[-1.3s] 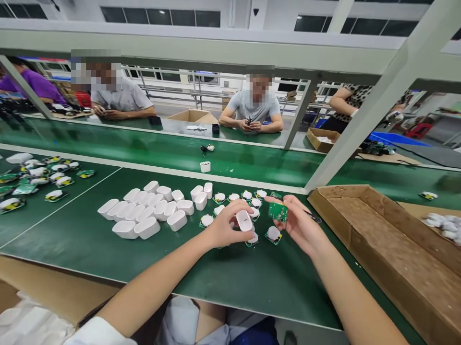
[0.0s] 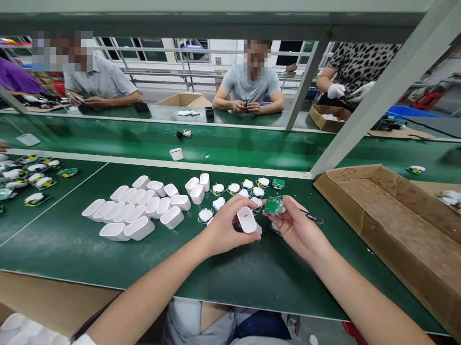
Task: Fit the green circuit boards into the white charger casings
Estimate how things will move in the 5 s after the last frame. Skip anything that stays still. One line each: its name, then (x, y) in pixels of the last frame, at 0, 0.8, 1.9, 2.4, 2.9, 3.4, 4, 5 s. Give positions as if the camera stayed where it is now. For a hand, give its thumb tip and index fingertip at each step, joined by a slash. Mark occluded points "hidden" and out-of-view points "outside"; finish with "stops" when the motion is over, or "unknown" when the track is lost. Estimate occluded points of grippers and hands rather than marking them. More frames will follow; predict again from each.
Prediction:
white charger casing: (246, 220) (253, 207) (255, 228) (254, 229) (254, 223) (256, 232) (254, 235) (253, 230)
green circuit board: (274, 205) (263, 224) (265, 228) (262, 229) (272, 232) (264, 232) (262, 244) (260, 235)
black tweezers: (311, 217) (301, 231) (297, 243) (293, 242) (318, 247) (300, 245) (296, 261) (287, 252)
left hand: (259, 235)/(258, 209) (260, 222)/(259, 199) (266, 244)/(263, 218) (265, 244)/(267, 222) (264, 244)/(266, 215) (267, 250)/(273, 220) (262, 234)/(270, 222) (257, 230)/(263, 222)
right hand: (282, 196)/(280, 201) (266, 231)/(290, 219) (259, 242)/(288, 237) (258, 241)/(283, 235) (272, 247)/(311, 245) (257, 246)/(289, 241) (263, 254)/(286, 277) (262, 244)/(273, 257)

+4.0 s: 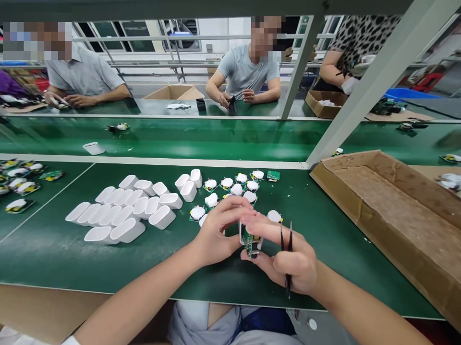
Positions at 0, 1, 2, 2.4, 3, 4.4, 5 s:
white charger casing: (244, 233) (245, 227) (245, 221) (244, 217) (235, 209) (247, 241) (242, 229)
green circuit board: (252, 242) (251, 233) (247, 222) (245, 216) (236, 206) (253, 242) (246, 227)
black tweezers: (287, 259) (279, 249) (281, 228) (275, 221) (264, 203) (290, 213) (294, 214)
left hand: (253, 231)/(261, 218) (249, 227)/(255, 218) (241, 218)/(253, 206) (253, 227)/(248, 206) (246, 212)/(245, 199) (257, 270)/(255, 251) (254, 254)/(254, 234)
right hand: (254, 253)/(276, 277) (253, 242)/(264, 256) (247, 233)/(270, 217) (254, 212)/(262, 211) (261, 207)/(257, 201) (298, 202)/(310, 202) (298, 209)/(313, 209)

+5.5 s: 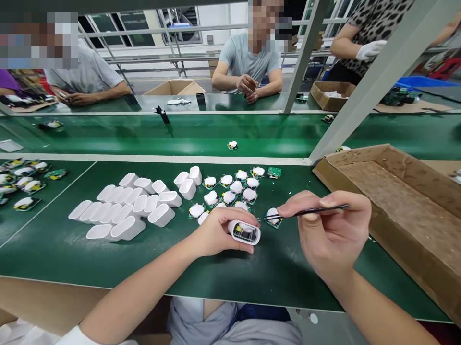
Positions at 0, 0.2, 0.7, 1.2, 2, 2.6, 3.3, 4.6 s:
white charger casing: (244, 232) (244, 229) (230, 213) (237, 219) (240, 224) (234, 221) (216, 228) (220, 190)
green circuit board: (245, 232) (245, 229) (238, 215) (239, 220) (241, 224) (237, 220) (239, 229) (224, 191)
black tweezers: (306, 212) (307, 214) (266, 210) hidden hidden hidden hidden hidden
left hand: (257, 254)/(260, 230) (258, 252)/(257, 227) (246, 217)/(244, 205) (247, 221)/(248, 211) (252, 229)/(250, 219) (251, 229)/(247, 215) (250, 233)/(249, 228) (233, 194)/(233, 182)
right hand: (305, 206)/(327, 210) (307, 208)/(328, 209) (261, 214)/(246, 207) (257, 219)/(247, 213) (263, 221)/(247, 217) (265, 221)/(246, 216) (255, 228)/(241, 223) (259, 215)/(248, 212)

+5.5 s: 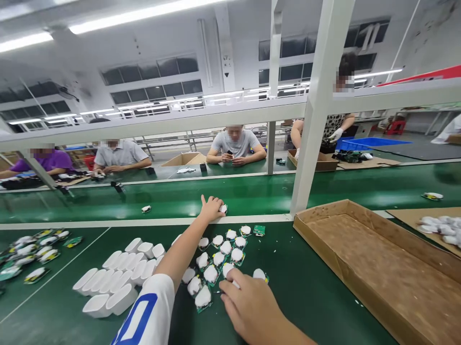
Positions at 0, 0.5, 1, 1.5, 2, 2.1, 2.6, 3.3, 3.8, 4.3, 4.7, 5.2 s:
white charger casing: (179, 236) (167, 227) stops
black tweezers: hidden hidden (239, 281) (248, 278) (251, 287) (249, 290) (245, 297) (241, 273) (253, 255) (249, 269) (250, 271) (248, 262)
white charger casing: (190, 238) (190, 238) (190, 238) (204, 232) (227, 280) (226, 281) (227, 287) (227, 283) (224, 277) (229, 293) (227, 290) (224, 275)
green circuit board: (231, 292) (231, 292) (229, 287) (234, 272) (230, 281) (228, 283) (226, 288) (227, 283) (225, 274) (231, 292) (230, 289) (225, 274)
green circuit board with white top: (223, 209) (219, 264) hidden hidden hidden hidden hidden hidden hidden hidden hidden hidden
left hand: (224, 214)/(224, 207) (224, 282)/(224, 257) (196, 248)/(196, 226) (212, 243)/(209, 223) (240, 292)/(239, 270) (241, 294)/(239, 274) (240, 295)/(238, 276) (237, 288)/(232, 272) (240, 296)/(228, 273) (240, 317)/(237, 294) (238, 310)/(234, 291) (235, 283)/(226, 269)
right hand: (228, 295)/(223, 294) (245, 275)/(222, 264) (219, 297)/(221, 279) (227, 276)/(227, 265) (228, 288)/(225, 266) (226, 290)/(223, 269) (223, 294)/(219, 276) (224, 277)/(226, 264) (246, 256)/(243, 258) (245, 266)/(250, 268) (244, 268)/(247, 272) (246, 262)/(238, 261)

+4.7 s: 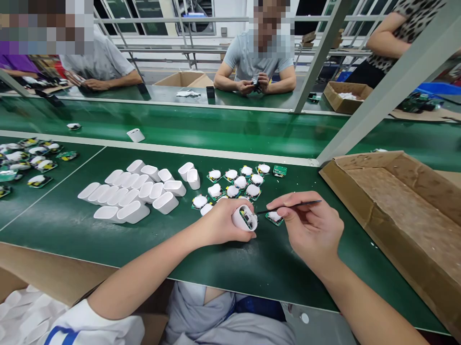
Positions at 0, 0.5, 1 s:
black tweezers: (288, 207) (280, 197) hidden
white charger casing: (244, 218) (242, 206) (244, 206)
green circuit board: (247, 218) (243, 205) (245, 205)
left hand: (254, 235)/(251, 220) (253, 214)/(244, 200) (248, 212)/(249, 201)
right hand: (277, 203)/(285, 207) (277, 197)/(266, 195) (269, 206)/(255, 201)

